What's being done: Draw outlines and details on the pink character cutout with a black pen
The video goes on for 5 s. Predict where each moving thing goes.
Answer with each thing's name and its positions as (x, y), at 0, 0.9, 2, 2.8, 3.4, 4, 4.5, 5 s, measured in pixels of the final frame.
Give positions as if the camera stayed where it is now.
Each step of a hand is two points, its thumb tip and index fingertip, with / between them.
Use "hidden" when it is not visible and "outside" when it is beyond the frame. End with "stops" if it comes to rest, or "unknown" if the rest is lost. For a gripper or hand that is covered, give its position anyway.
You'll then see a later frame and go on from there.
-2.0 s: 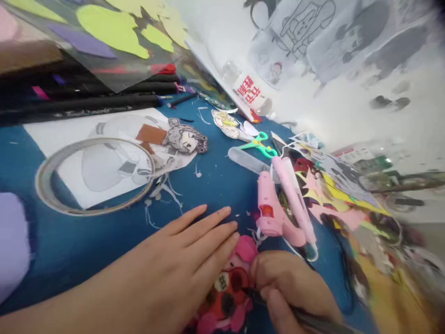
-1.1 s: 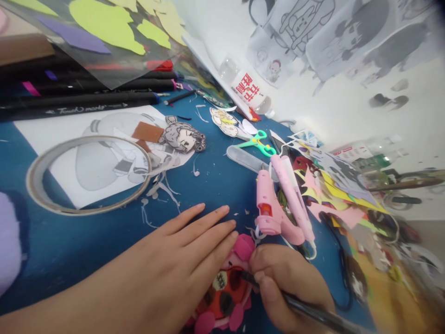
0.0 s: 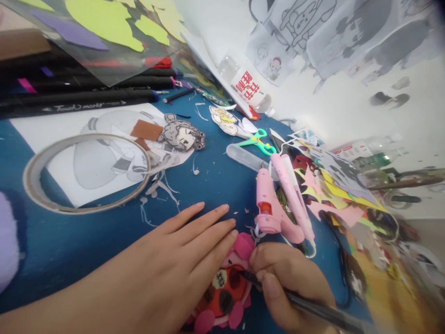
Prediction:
black pen: (313, 309) (315, 305) (313, 316) (314, 315) (344, 299) (340, 314) (306, 325) (298, 327)
pink character cutout: (224, 283) (224, 283) (223, 283) (223, 283) (220, 282) (217, 266) (223, 270) (224, 272)
left hand: outside/(239, 242) (213, 333)/(237, 244) outside/(238, 244) (190, 333)/(238, 244) (177, 321)/(247, 246) (175, 292)/(231, 231) (184, 294)/(242, 234) (187, 295)/(242, 232)
right hand: (267, 261)/(265, 297) (264, 271)/(276, 299) (262, 285)/(273, 316) (265, 280)/(272, 305) (298, 261)/(289, 284) (271, 272)/(276, 298) (257, 286)/(265, 318) (251, 284)/(255, 318)

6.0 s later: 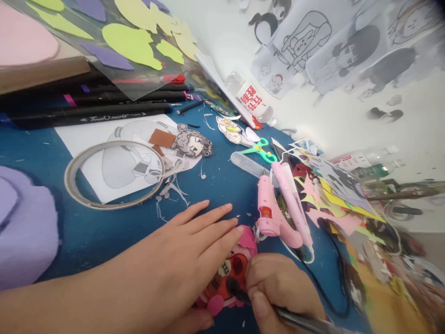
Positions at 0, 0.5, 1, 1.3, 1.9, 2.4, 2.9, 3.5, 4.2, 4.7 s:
black pen: (298, 320) (299, 321) (300, 322) (300, 324) (304, 328) (310, 321) (310, 319) (301, 322) (308, 319) (318, 316)
left hand: (205, 305)/(244, 235) (217, 319)/(243, 237) (217, 319)/(243, 237) (216, 319)/(244, 238) (217, 304)/(242, 244) (218, 311)/(242, 246) (220, 314)/(243, 243) (217, 316)/(244, 238) (217, 318)/(243, 237) (199, 316)/(246, 235)
right hand: (261, 287)/(260, 314) (263, 290)/(265, 318) (266, 296)/(267, 325) (267, 297)/(272, 324) (271, 295)/(277, 332) (260, 286)/(274, 313) (261, 286)/(278, 313) (263, 286)/(260, 318) (262, 283)/(267, 313) (270, 277)/(275, 308)

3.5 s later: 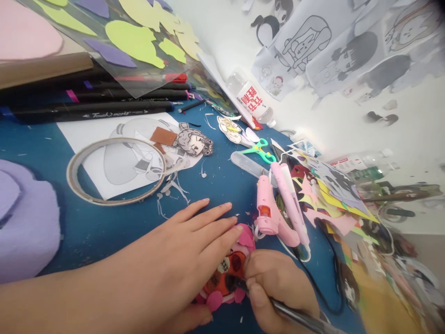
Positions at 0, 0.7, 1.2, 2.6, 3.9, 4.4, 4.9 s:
black pen: (298, 316) (304, 313) (314, 310) (367, 300) (284, 333) outside outside
pink character cutout: (226, 267) (226, 268) (224, 266) (215, 267) (229, 263) stops
left hand: (215, 312)/(243, 236) (215, 314)/(242, 235) (197, 313)/(245, 233) (163, 283)/(239, 238) (209, 296)/(239, 229) (213, 296)/(239, 230) (210, 299)/(240, 231)
right hand: (262, 282)/(258, 313) (261, 279)/(265, 308) (268, 273)/(273, 303) (306, 252)/(296, 281) (248, 291)/(249, 313) (245, 288)/(248, 316) (258, 279)/(247, 314)

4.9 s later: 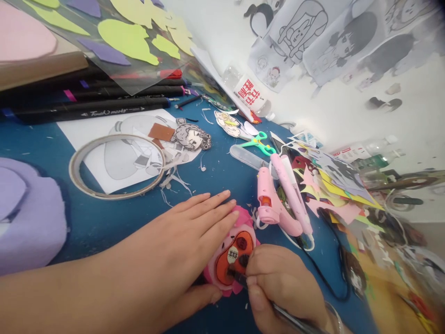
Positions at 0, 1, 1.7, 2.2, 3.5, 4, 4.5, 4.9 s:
black pen: (289, 317) (287, 319) (289, 322) (291, 324) (297, 316) (297, 318) (304, 321) (306, 318)
right hand: (259, 265)/(250, 299) (249, 282)/(244, 312) (250, 284)/(250, 308) (252, 282)/(253, 320) (258, 273)/(253, 296) (259, 271)/(254, 300) (260, 273)/(260, 306) (262, 271)/(263, 304)

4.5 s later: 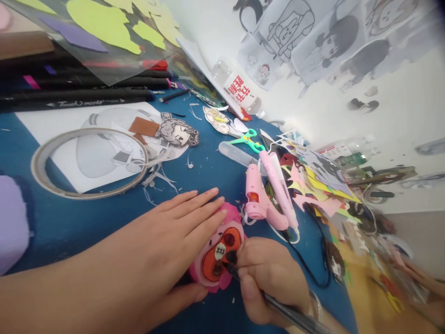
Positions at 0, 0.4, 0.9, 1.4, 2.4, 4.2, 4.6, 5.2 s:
black pen: (286, 311) (288, 308) (285, 306) (286, 307) (287, 314) hidden (279, 306) (284, 304)
pink character cutout: (220, 250) (220, 250) (220, 250) (219, 251) (219, 250) (220, 261) stops
left hand: (199, 276)/(232, 218) (200, 277)/(234, 217) (199, 278)/(231, 218) (198, 280)/(232, 219) (200, 281)/(231, 219) (207, 321)/(235, 231) (205, 321)/(235, 228) (206, 317)/(235, 230)
right hand: (247, 268)/(245, 301) (249, 266)/(249, 298) (245, 267)/(247, 298) (246, 267)/(247, 300) (244, 275)/(251, 309) unknown

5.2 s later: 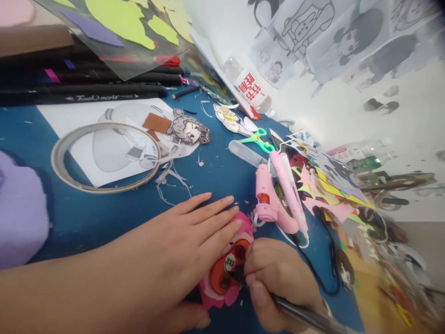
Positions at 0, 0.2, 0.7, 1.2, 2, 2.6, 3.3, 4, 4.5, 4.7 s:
black pen: (298, 312) (301, 310) (302, 310) (296, 304) (297, 299) (302, 297) (305, 298) stops
right hand: (249, 269)/(250, 302) (254, 270)/(256, 308) (254, 266)/(259, 301) (254, 254)/(246, 287) (249, 255)/(249, 285) (256, 254)/(261, 284) (255, 264)/(272, 290) (253, 267)/(267, 297) (257, 265)/(277, 292) (256, 266)/(275, 291)

